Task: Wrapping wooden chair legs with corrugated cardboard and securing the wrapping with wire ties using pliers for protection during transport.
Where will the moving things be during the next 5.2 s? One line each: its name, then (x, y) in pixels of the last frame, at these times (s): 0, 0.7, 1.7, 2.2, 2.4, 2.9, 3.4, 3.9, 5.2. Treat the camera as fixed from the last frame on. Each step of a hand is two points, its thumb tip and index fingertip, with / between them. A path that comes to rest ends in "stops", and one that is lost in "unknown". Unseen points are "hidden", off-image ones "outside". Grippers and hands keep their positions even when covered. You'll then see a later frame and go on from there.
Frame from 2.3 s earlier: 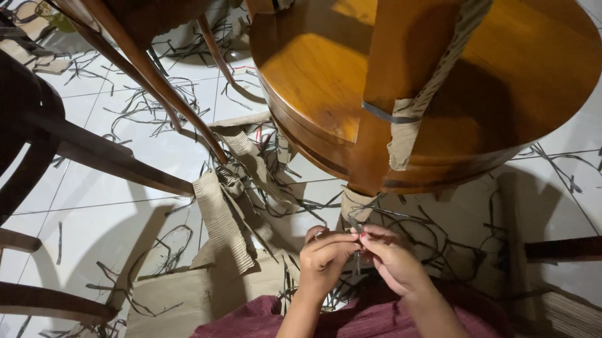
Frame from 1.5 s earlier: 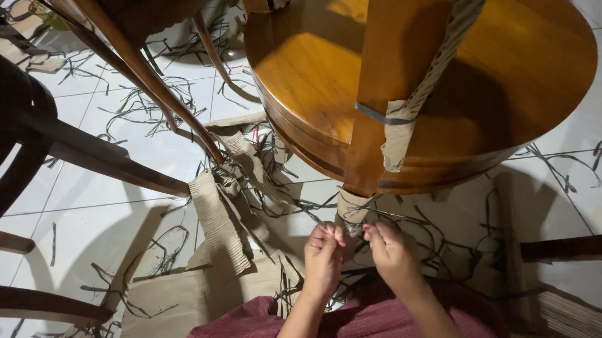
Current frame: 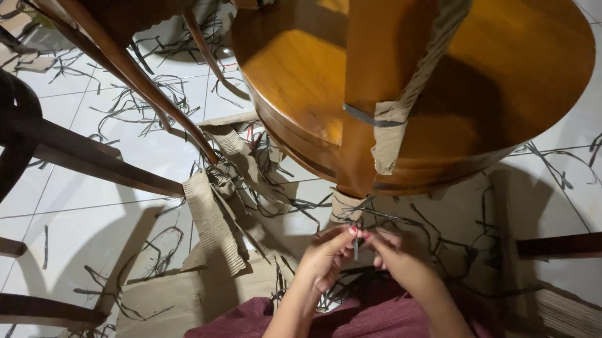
black plastic tie strip: (357, 237) (353, 228) (351, 228) (352, 233) (352, 236) (354, 232) (354, 233) (343, 223) (343, 223)
left hand: (356, 230)/(354, 235) (355, 231)/(352, 228) (350, 235)/(354, 232) (352, 229)/(355, 232) (352, 228)/(353, 231) (355, 235)/(356, 243) (349, 242)/(347, 232) (328, 318)/(319, 302) outside/(340, 331)
right hand: (366, 234)/(364, 246) (356, 231)/(358, 228) (358, 231)/(357, 230) (358, 232)/(357, 228) (366, 236)/(355, 228) (359, 234)/(358, 229) (363, 231)/(366, 231) (374, 268)/(378, 263) (317, 278)/(320, 273)

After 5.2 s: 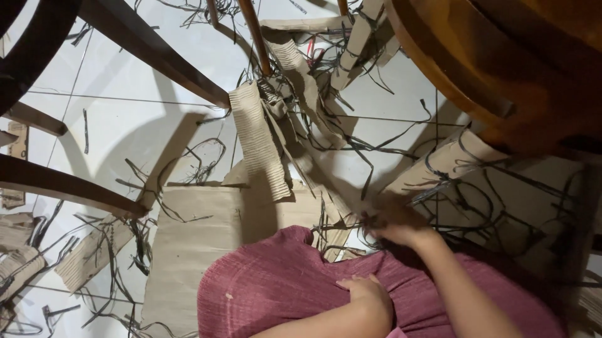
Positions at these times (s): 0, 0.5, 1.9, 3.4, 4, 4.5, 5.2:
black plastic tie strip: hidden hidden (358, 234) (407, 221) (437, 179) (406, 179) (406, 186)
left hand: (393, 314)/(372, 276) (391, 312)/(372, 277) (400, 320)/(381, 277) (401, 212)/(401, 232) (387, 189)/(385, 190) (385, 160)/(392, 150) (389, 201)/(398, 204)
right hand: (370, 225)/(376, 222) (352, 227)/(350, 230) (356, 226)/(352, 216) (431, 223)/(426, 225) (474, 183)/(471, 174) (419, 175)/(423, 175) (451, 228)/(441, 215)

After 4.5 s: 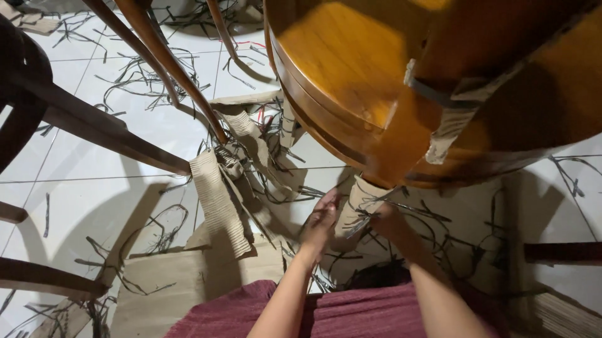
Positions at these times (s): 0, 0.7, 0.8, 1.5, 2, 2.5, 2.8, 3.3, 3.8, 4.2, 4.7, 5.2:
left hand: (327, 203)/(334, 194) (333, 240)/(342, 242) (345, 245)/(349, 242) (355, 242)/(355, 239) (354, 240)/(360, 243) (356, 251)/(359, 253) (357, 254)/(361, 254) (352, 251)/(357, 250) (327, 239)/(320, 236) (332, 239)/(332, 237) (356, 229)/(353, 229) (359, 229)/(356, 227)
right hand: (365, 213)/(369, 212) (402, 258)/(393, 247) (380, 254)/(370, 253) (356, 252)/(353, 246) (371, 241)/(366, 238) (360, 233)/(361, 235) (353, 236)/(352, 230) (361, 240)/(355, 232) (380, 216)/(374, 216) (376, 208)/(370, 218) (371, 224)/(370, 232) (365, 233)/(366, 241)

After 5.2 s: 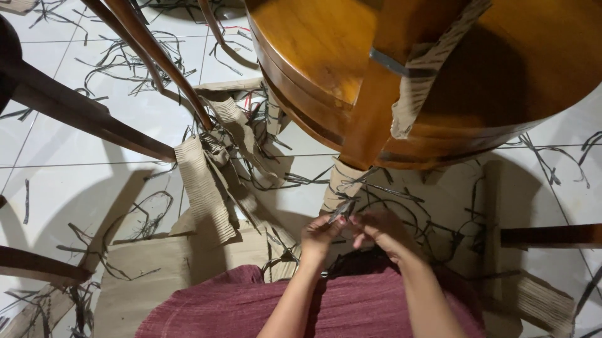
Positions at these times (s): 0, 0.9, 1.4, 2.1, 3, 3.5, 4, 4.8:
left hand: (344, 217)/(341, 214) (349, 218)/(345, 218) (342, 219)/(343, 218) (343, 219)/(341, 215) (344, 216)/(341, 216) (344, 218)/(340, 217) (347, 220)/(343, 218) (333, 222)/(328, 218)
right hand: (349, 220)/(350, 228) (357, 217)/(354, 208) (347, 216)/(349, 209) (349, 219)/(349, 213) (344, 218)/(347, 217) (342, 219)/(346, 217) (344, 215)/(347, 215) (346, 199)/(347, 201)

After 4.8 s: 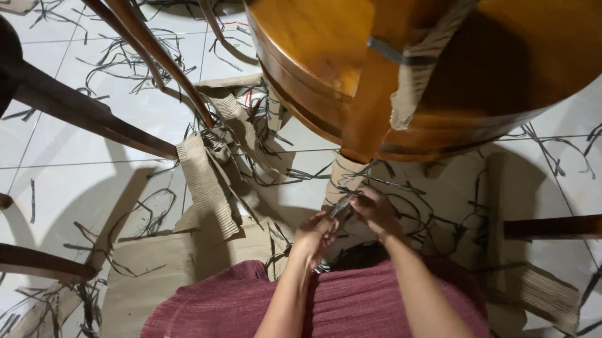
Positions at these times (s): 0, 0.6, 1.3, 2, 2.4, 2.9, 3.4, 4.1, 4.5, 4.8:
black plastic tie strip: hidden hidden (351, 247) (348, 209) (336, 210) (339, 217) (338, 226) stops
left hand: (336, 219)/(332, 215) (336, 245)/(341, 230) (351, 245)/(356, 247) (328, 233)/(325, 233) (315, 193)/(318, 189) (314, 219)/(321, 223) (344, 226)/(339, 233) (344, 237)/(338, 237) (341, 225)/(340, 231) (342, 225)/(337, 226)
right hand: (349, 196)/(350, 198) (352, 203)/(349, 198) (363, 254)/(360, 252) (374, 189)/(377, 206) (350, 191)/(351, 186) (358, 203)/(360, 212) (348, 229)/(349, 226) (345, 247)/(354, 246) (368, 252)/(369, 252) (356, 241)/(357, 240)

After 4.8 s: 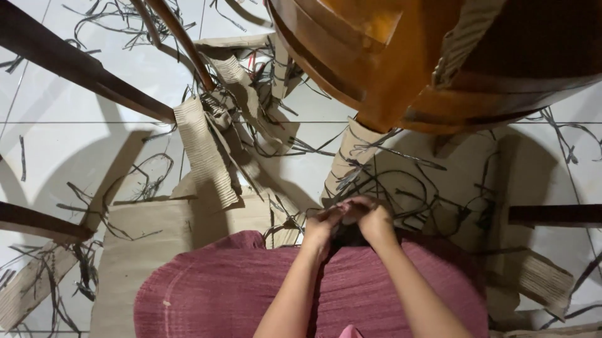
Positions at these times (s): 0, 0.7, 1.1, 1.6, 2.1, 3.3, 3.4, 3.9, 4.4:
black plastic tie strip: (340, 204) (340, 203) (343, 208) (343, 196) (344, 195) (343, 191) (341, 190) (314, 195) (314, 199)
left hand: (348, 203)/(342, 204) (344, 211)/(341, 212) (338, 210)/(341, 213) (322, 197)/(325, 202) (339, 197)/(334, 201) (343, 197)/(342, 195) (341, 197)/(341, 193) (319, 204)/(320, 200) (316, 202)/(317, 200)
right hand: (357, 219)/(358, 219) (344, 203)/(347, 204) (355, 212)/(356, 226) (353, 186)/(356, 187) (355, 184)/(358, 185) (337, 200)/(344, 184) (336, 197)/(343, 184) (326, 198)/(324, 185) (319, 212)/(321, 201)

